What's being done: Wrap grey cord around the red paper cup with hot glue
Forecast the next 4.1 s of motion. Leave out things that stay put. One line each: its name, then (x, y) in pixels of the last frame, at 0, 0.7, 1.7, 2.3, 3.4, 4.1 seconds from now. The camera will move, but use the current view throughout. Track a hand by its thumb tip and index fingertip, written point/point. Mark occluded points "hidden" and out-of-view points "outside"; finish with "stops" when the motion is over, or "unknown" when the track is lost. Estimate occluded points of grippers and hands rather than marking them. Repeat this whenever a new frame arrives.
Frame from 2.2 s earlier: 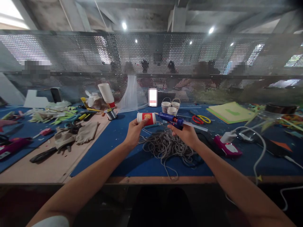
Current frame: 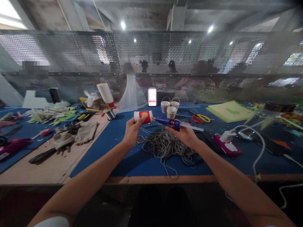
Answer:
red paper cup: (143, 117) (143, 117) (144, 118) (147, 120) (149, 122) (150, 121)
blue hot glue gun: (169, 124) (169, 124) (169, 123) (176, 112) (183, 125) hidden
left hand: (146, 116)/(146, 117) (145, 116)/(146, 116) (146, 117)/(146, 117) (148, 118)/(148, 119) (148, 117)/(151, 119) (152, 121)/(153, 120)
right hand: (167, 129)/(170, 126) (167, 129)/(171, 128) (167, 129)/(170, 127) (177, 117)/(177, 120) (185, 123)/(188, 124) (166, 123)/(165, 123)

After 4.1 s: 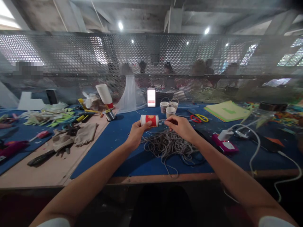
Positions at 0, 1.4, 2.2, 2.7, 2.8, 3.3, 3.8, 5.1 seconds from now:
left hand: (152, 121)/(153, 120) (155, 125)/(155, 124) (155, 126)/(155, 125) (155, 127)/(155, 126) (155, 127)/(155, 125) (156, 128)/(156, 125) (156, 128)/(156, 125) (155, 125)/(156, 124)
right hand: (165, 123)/(165, 123) (165, 117)/(165, 117) stops

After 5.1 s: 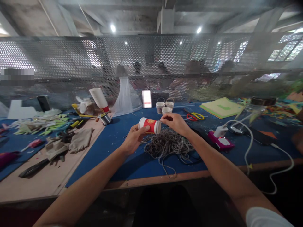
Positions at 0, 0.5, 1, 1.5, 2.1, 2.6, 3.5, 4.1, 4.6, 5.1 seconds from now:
red paper cup: (150, 125) (149, 125) (148, 123) (149, 125) (148, 128) (146, 126) (142, 121) (144, 123) (142, 123) (141, 122)
blue hot glue gun: hidden hidden hidden hidden (185, 126) (185, 126) (178, 124) (180, 119) (171, 111) (168, 118)
left hand: (150, 127)/(152, 125) (149, 126)/(151, 125) (148, 125)/(151, 122) (148, 124)/(150, 123) (151, 129)/(151, 127) (150, 126)/(148, 126) (146, 122)/(145, 121) (147, 123)/(146, 123) (146, 124)/(145, 123) (144, 122)/(143, 122)
right hand: (161, 120)/(161, 121) (161, 120)/(161, 122) (161, 117)/(160, 120) (161, 122)/(158, 121) (162, 123)/(154, 121) (160, 122)/(159, 122) (180, 121)/(181, 121) (182, 122)/(186, 125) (174, 117)/(176, 115) (166, 125)/(166, 125)

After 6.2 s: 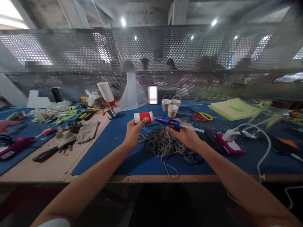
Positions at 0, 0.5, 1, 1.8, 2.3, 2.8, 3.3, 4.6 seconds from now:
blue hot glue gun: (170, 123) (170, 123) (170, 123) (169, 123) (169, 124) (168, 123) (169, 124) (181, 118)
right hand: (168, 129)/(171, 125) (168, 128)/(171, 125) (168, 128)/(172, 126) (168, 129)/(171, 126) (168, 129)/(171, 127) (168, 129)/(171, 127) (168, 129)/(172, 127) (182, 118)/(187, 124)

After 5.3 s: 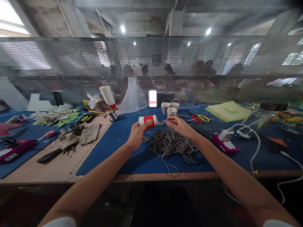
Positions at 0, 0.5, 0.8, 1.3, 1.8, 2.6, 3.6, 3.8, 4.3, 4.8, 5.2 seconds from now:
red paper cup: (148, 122) (147, 121) (150, 122) (151, 123) (153, 124) stops
left hand: (151, 121)/(150, 121) (152, 122)/(151, 121) (154, 123)/(153, 123) (156, 125)/(154, 125) (158, 126)/(155, 128) (159, 128)/(156, 130) stops
right hand: (167, 123)/(167, 120) (163, 124)/(163, 124) (163, 125)/(162, 125) (164, 124)/(163, 125) (165, 122)/(164, 123) (166, 121)/(165, 122) stops

